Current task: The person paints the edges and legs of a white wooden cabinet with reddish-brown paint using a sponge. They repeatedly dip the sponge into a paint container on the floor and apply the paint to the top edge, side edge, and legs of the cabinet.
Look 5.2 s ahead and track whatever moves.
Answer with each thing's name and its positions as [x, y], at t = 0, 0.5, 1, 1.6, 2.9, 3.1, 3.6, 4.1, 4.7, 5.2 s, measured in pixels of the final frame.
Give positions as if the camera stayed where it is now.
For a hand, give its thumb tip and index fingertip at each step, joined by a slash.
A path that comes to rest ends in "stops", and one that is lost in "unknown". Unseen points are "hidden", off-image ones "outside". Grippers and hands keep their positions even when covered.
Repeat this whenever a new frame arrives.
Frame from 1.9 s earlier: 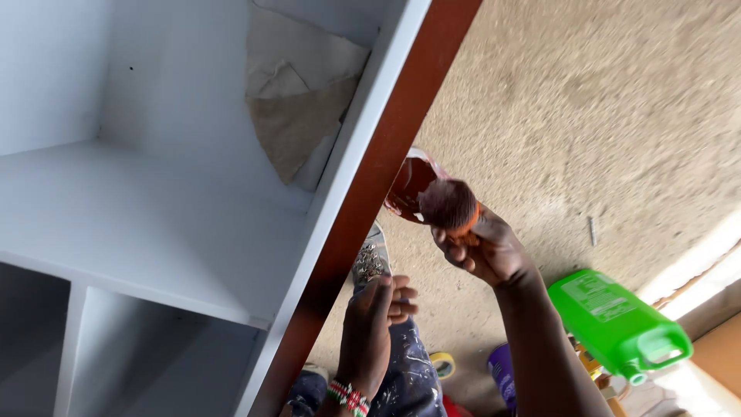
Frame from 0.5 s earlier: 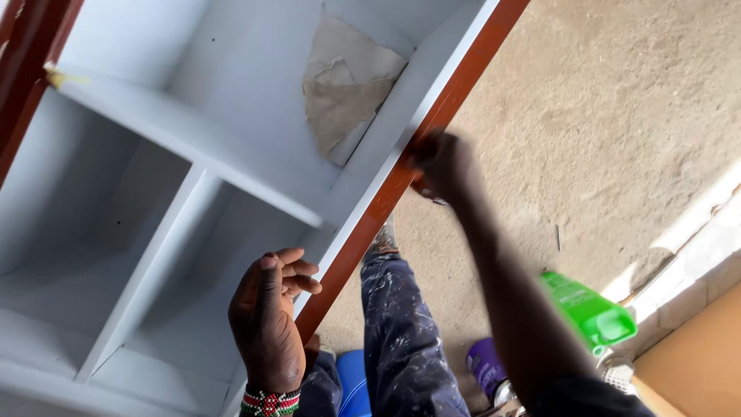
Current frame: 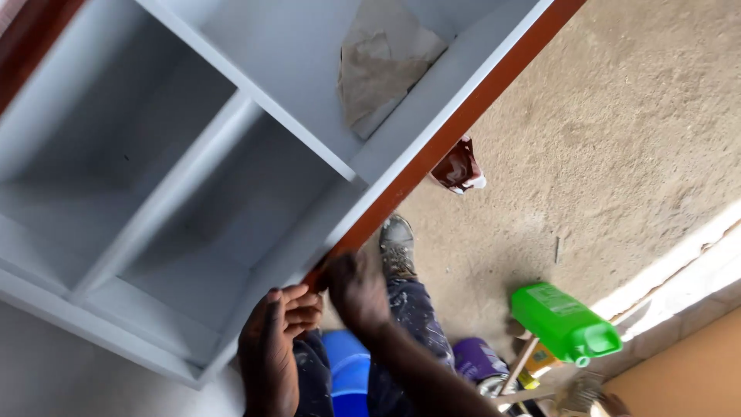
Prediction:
paint-soaked sponge: [325, 276] [566, 11] [358, 240] [315, 290] [300, 321] [293, 348] [246, 358] [299, 353] [249, 357] [364, 330]
left hand: [275, 294]/[304, 287] [390, 261]/[413, 259] [226, 360]/[267, 339] outside/[207, 402] [190, 406]/[245, 380] [189, 403]/[243, 379] [155, 408]/[214, 382] [174, 391]/[228, 372] [154, 401]/[214, 377] [229, 365]/[274, 354]
right hand: [337, 265]/[332, 277] [565, 12]/[582, 1] [345, 246]/[347, 245] [316, 297]/[316, 284] [301, 318]/[299, 319] [295, 347]/[282, 354] [244, 371]/[244, 375] [306, 370]/[304, 352] [244, 377]/[244, 371] [360, 341]/[375, 336]

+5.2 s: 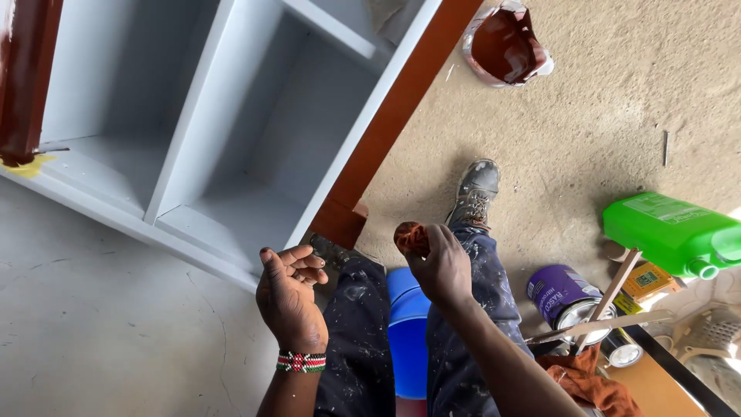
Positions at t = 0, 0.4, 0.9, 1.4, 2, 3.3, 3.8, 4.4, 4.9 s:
paint-soaked sponge: [411, 239] [494, 207] [599, 121] [500, 52] [492, 58] [508, 55] [537, 36] [586, 22] outside
cut plastic paint container: [506, 45] [506, 45] [506, 45] [506, 45] [506, 45] [506, 45] [504, 41] outside outside
left hand: [261, 253]/[310, 250] [421, 206]/[439, 209] [548, 137]/[549, 134] [521, 30]/[512, 45] [482, 27]/[483, 50] [470, 46]/[479, 60] [489, 35]/[503, 52] outside outside
right hand: [407, 250]/[423, 244] [506, 215]/[502, 198] [613, 119]/[592, 124] [501, 54]/[506, 44] [503, 49]/[493, 46] [512, 30]/[519, 50] [527, 10]/[541, 27] [594, 7]/[598, 14] outside

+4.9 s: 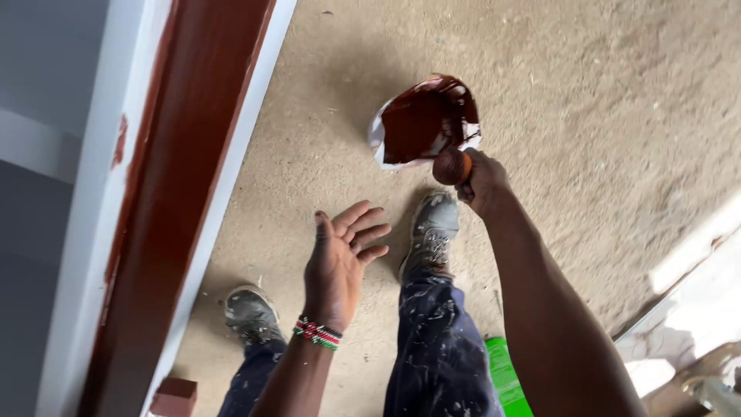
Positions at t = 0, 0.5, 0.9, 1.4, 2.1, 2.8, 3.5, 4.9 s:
paint-soaked sponge: [453, 168] [484, 103] [320, 57] [207, 302] [272, 38] outside [219, 215] outside
cut plastic paint container: [426, 122] [464, 94] stops
left hand: [313, 215]/[369, 203] [371, 195]/[427, 175] [144, 291]/[245, 254] outside/[64, 387] outside [38, 383]/[192, 310] outside outside
right hand: [461, 153]/[466, 162] [505, 102]/[490, 95] [329, 66]/[323, 39] [215, 301]/[209, 297] [255, 71]/[307, 43] outside [221, 229]/[231, 229] outside

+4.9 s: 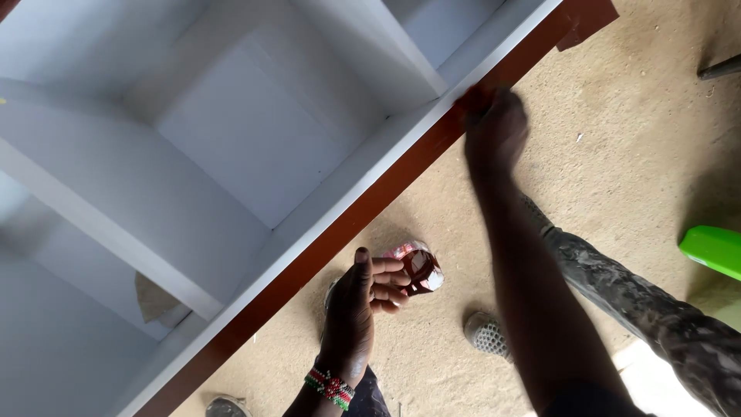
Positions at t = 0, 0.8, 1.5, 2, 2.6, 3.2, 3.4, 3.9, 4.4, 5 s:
paint-soaked sponge: [474, 104] [400, 314] [410, 264] [405, 275] [400, 278] [416, 291] [423, 278] [444, 256] [449, 261] [503, 125]
cut plastic paint container: [415, 269] [415, 269] [415, 269] [415, 269] [415, 269] [406, 272] [408, 256] [426, 218] stops
left hand: [360, 255]/[405, 265] [339, 320]/[370, 328] [363, 306]/[377, 302] [354, 298]/[374, 298] [355, 301]/[376, 301] [358, 302]/[377, 304] [358, 301]/[378, 303] [364, 293]/[387, 292] [355, 291]/[381, 296] [415, 202]/[433, 213]
right hand: [473, 89]/[474, 104] [406, 313]/[407, 306] [403, 265]/[409, 263] [412, 282]/[412, 277] [412, 275]/[414, 280] [424, 299]/[426, 299] [432, 285]/[432, 281] [456, 263]/[449, 258] [469, 259]/[464, 261] [502, 130]/[514, 119]

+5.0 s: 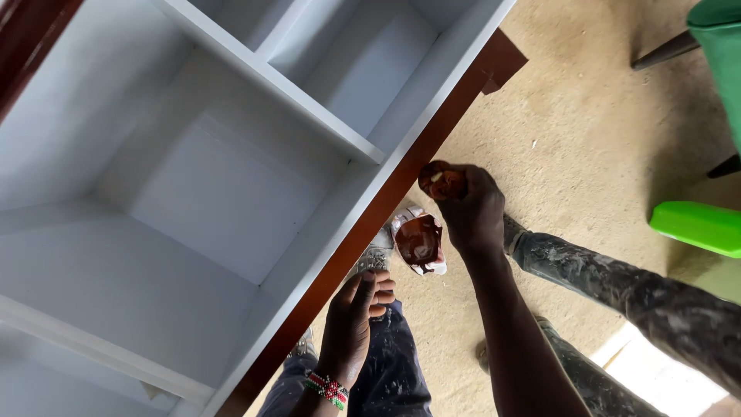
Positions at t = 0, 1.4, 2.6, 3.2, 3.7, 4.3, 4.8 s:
paint-soaked sponge: [441, 181] [501, 39] [525, 62] [520, 120] [551, 170] [507, 62] [516, 21]
left hand: [369, 274]/[392, 272] [458, 163]/[483, 178] [475, 136]/[499, 158] [446, 200]/[481, 206] [469, 320]/[497, 301] [534, 177]/[557, 162] [548, 112]/[570, 100]
right hand: [441, 185]/[450, 174] [501, 40]/[502, 62] [519, 62]/[510, 69] [518, 116]/[533, 138] [554, 176]/[558, 170] [507, 67]/[496, 77] [507, 22]/[523, 23]

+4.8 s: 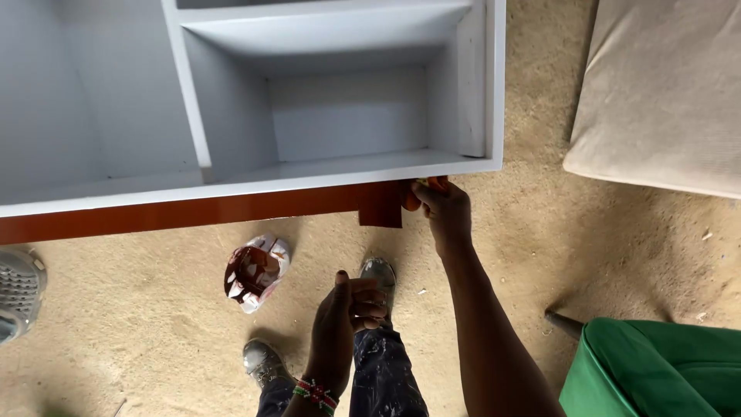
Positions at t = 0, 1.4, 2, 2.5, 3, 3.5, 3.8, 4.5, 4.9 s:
paint-soaked sponge: [419, 192] [400, 214] [361, 300] [355, 322] [390, 267] [384, 234] [322, 268] outside outside
left hand: [339, 276]/[380, 285] [326, 307]/[370, 311] [269, 369]/[318, 367] [279, 377]/[324, 370] [305, 332]/[347, 328] [244, 345]/[292, 333] [176, 343]/[227, 337] outside outside
right hand: [413, 186]/[421, 199] [394, 221]/[401, 221] [354, 301]/[367, 288] [356, 329]/[361, 317] [391, 275]/[391, 267] [383, 239]/[390, 242] [324, 273]/[326, 272] outside/[10, 284] outside

